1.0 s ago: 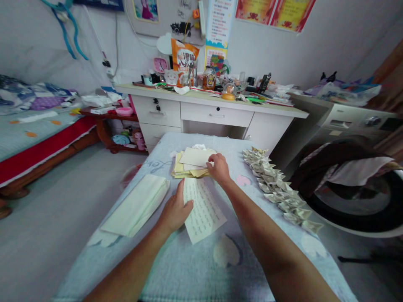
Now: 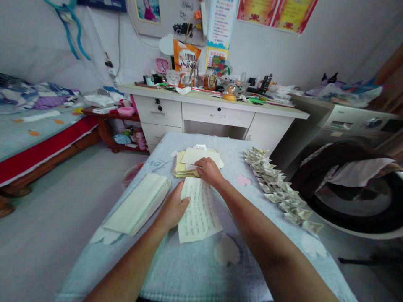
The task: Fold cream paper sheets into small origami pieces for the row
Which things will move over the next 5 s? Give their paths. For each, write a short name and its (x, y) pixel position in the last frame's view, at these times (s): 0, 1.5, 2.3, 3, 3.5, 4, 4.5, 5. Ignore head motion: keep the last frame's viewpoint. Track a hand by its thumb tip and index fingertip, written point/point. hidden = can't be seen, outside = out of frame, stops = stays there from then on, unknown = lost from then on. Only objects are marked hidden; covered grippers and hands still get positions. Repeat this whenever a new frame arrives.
cream paper sheet with handwriting: (199, 210) (212, 203) (213, 205) (214, 204) (213, 203) (216, 196) (216, 195) (211, 194)
left hand: (190, 196)/(192, 181) (203, 215)/(208, 212) (199, 209)/(206, 199) (208, 220)/(217, 219) (201, 207)/(208, 209) unknown
right hand: (198, 168)/(195, 166) (223, 212)/(220, 213) (227, 211)/(228, 189) (220, 222)/(216, 206) (229, 215)/(218, 209) (228, 213)/(225, 210) (225, 213)/(218, 209) (219, 216)/(211, 210)

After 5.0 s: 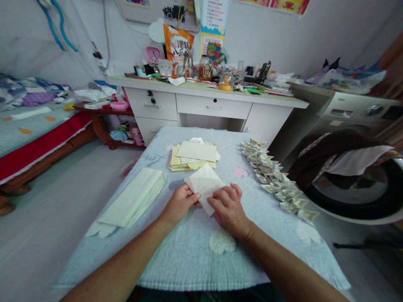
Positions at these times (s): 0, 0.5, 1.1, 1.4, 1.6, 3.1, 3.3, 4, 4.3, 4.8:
left hand: (204, 194)/(203, 186) (204, 195)/(202, 183) (195, 198)/(196, 179) (188, 200)/(197, 196) (193, 206)/(199, 203) (195, 199)/(197, 200) (193, 195)/(198, 198) (198, 199)/(197, 199) stops
right hand: (215, 207)/(206, 202) (212, 213)/(209, 208) (208, 214)/(208, 213) (209, 212)/(208, 211) (212, 210)/(210, 207) (211, 197)/(213, 200) (211, 197)/(213, 201) (211, 199)/(211, 195) (203, 200)/(208, 197) (211, 206)/(213, 182)

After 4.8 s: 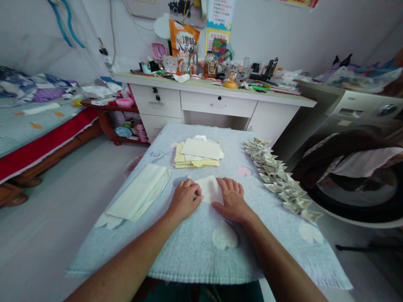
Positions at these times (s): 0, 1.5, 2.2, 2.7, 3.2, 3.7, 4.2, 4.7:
cream paper sheet with handwriting: (209, 190) (209, 184) (210, 203) (209, 204) stops
left hand: (201, 197)/(200, 196) (202, 186)/(200, 185) (205, 195)/(205, 185) (204, 198)/(206, 190) (204, 198)/(208, 189) (206, 198)/(212, 192) (206, 199)/(212, 197) (202, 193)/(207, 184)
right hand: (214, 203)/(217, 180) (213, 189)/(212, 177) (216, 190)/(218, 183) (217, 195)/(212, 193) (217, 203)/(210, 198) (215, 204)/(212, 204) (213, 213)/(209, 202) (221, 200)/(216, 187)

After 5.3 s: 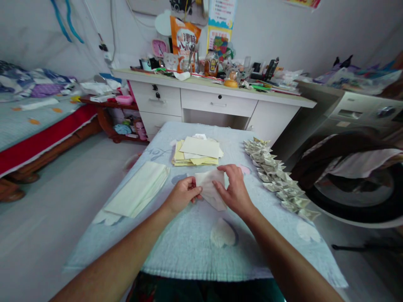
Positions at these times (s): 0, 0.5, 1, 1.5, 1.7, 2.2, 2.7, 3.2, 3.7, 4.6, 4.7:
cream paper sheet with handwriting: (211, 187) (206, 179) (209, 186) stops
left hand: (204, 189)/(203, 187) (204, 190)/(200, 177) (200, 200)/(206, 194) (204, 198)/(204, 199) (203, 197)/(203, 199) (203, 197)/(203, 198) (204, 197)/(203, 199) (205, 198)/(205, 197) (204, 199)/(215, 191) stops
right hand: (215, 182)/(217, 169) (204, 201)/(207, 193) (214, 200)/(212, 201) (215, 194)/(217, 197) (215, 194)/(218, 196) (215, 193)/(218, 197) (215, 193)/(218, 197) (215, 193)/(218, 196) (214, 193)/(219, 193) stops

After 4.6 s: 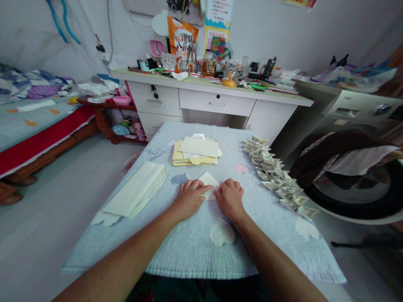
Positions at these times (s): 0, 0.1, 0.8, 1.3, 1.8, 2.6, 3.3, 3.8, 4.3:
cream paper sheet with handwriting: (208, 185) (208, 184) (210, 185) (212, 187) (207, 187) (215, 183) (208, 197) (208, 202) (206, 204)
left hand: (203, 198)/(213, 187) (203, 198)/(214, 187) (204, 198)/(213, 191) (202, 198)/(213, 192) (202, 197)/(200, 171) (206, 190)/(197, 169) (203, 188)/(204, 179) (203, 196)/(205, 182) (203, 196)/(206, 187)
right hand: (216, 190)/(218, 193) (215, 191)/(218, 193) (210, 196)/(218, 182) (228, 197)/(231, 173) (216, 195)/(218, 177) (217, 188)/(218, 183) (218, 187)/(216, 185) (214, 193)/(209, 189) (214, 197)/(206, 195)

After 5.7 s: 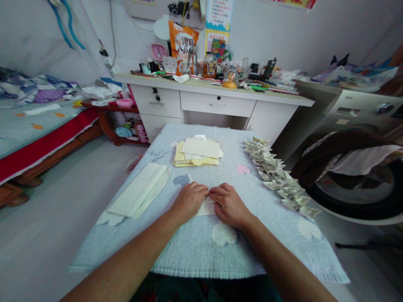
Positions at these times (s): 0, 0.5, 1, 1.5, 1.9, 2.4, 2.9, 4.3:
left hand: (207, 196)/(210, 196) (206, 198)/(211, 196) (205, 199)/(211, 197) (204, 201)/(210, 199) (207, 217)/(208, 202) (199, 206)/(203, 208) (202, 204)/(202, 206) (203, 202)/(198, 204)
right hand: (216, 206)/(207, 200) (223, 213)/(216, 208) (225, 213)/(225, 212) (214, 216)/(211, 202) (215, 210)/(211, 205) (215, 210)/(211, 206) (212, 201)/(215, 204) (214, 200)/(218, 202)

